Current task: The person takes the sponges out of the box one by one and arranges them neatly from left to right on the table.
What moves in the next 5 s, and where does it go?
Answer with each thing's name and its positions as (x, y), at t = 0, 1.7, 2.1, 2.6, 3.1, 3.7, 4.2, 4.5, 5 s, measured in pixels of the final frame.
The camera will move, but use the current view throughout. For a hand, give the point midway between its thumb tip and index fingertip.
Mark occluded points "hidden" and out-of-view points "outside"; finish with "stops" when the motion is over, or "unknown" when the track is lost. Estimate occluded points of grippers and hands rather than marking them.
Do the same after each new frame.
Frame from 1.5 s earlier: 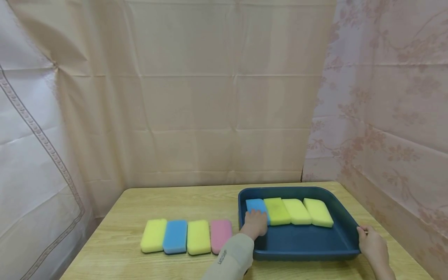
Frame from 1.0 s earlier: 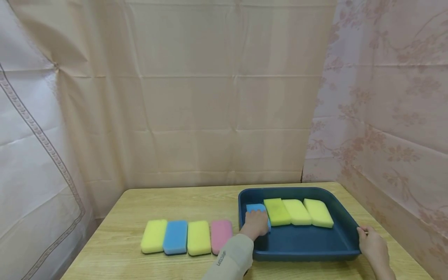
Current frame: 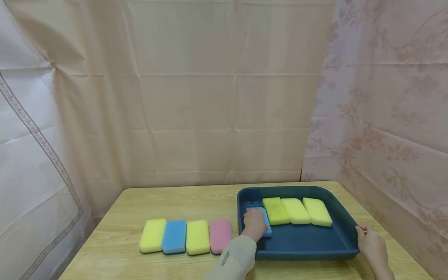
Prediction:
blue sponge: (260, 221) (264, 222) (263, 221) (262, 219) (260, 220) (260, 221) (258, 223) (257, 223) (254, 228)
left hand: (263, 222) (262, 218) (260, 217) (255, 216) (252, 218) (252, 217) (250, 219) (249, 218) (247, 222)

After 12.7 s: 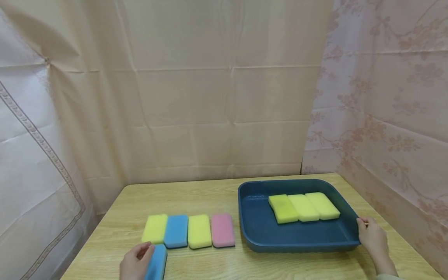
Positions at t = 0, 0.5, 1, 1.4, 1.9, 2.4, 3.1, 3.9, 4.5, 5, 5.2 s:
left hand: (152, 244) (170, 237) (181, 231) (192, 229) (205, 228) (217, 224) (233, 215) (254, 207) (274, 204) (286, 206) (286, 206)

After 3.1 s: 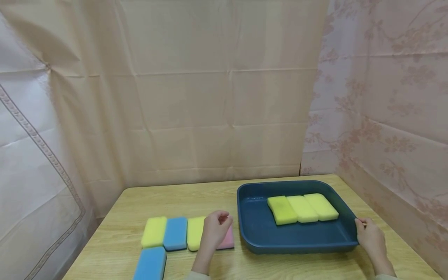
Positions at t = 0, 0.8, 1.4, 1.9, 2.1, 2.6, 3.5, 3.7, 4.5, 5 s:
greenish-yellow rectangular sponge: (282, 210) (282, 210) (282, 210) (282, 210) (282, 210) (284, 210) (283, 209) (283, 209) (276, 217) (275, 229)
left hand: (232, 216) (253, 208) (272, 205) (284, 207) (285, 207) (286, 212) (287, 219) (287, 218) (283, 218) (284, 223)

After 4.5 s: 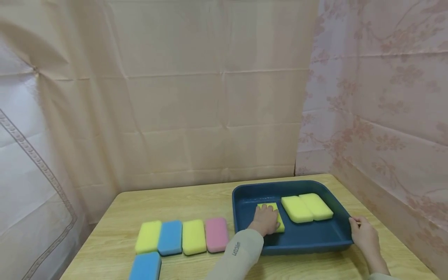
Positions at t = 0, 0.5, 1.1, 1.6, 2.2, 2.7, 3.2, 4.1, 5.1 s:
greenish-yellow rectangular sponge: (271, 218) (270, 230) (270, 226) (269, 225) (278, 226) (277, 226) (278, 226) (278, 227) (273, 223)
left hand: (279, 219) (279, 224) (272, 218) (269, 220) (277, 223) (273, 217) (275, 221) (273, 220) (268, 216)

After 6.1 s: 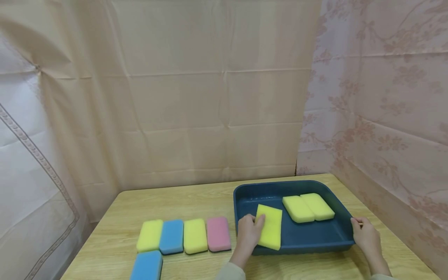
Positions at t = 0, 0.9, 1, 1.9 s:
greenish-yellow rectangular sponge: (268, 227) (259, 232) (256, 233) (233, 238)
left hand: (262, 219) (254, 226) (252, 226) (228, 233)

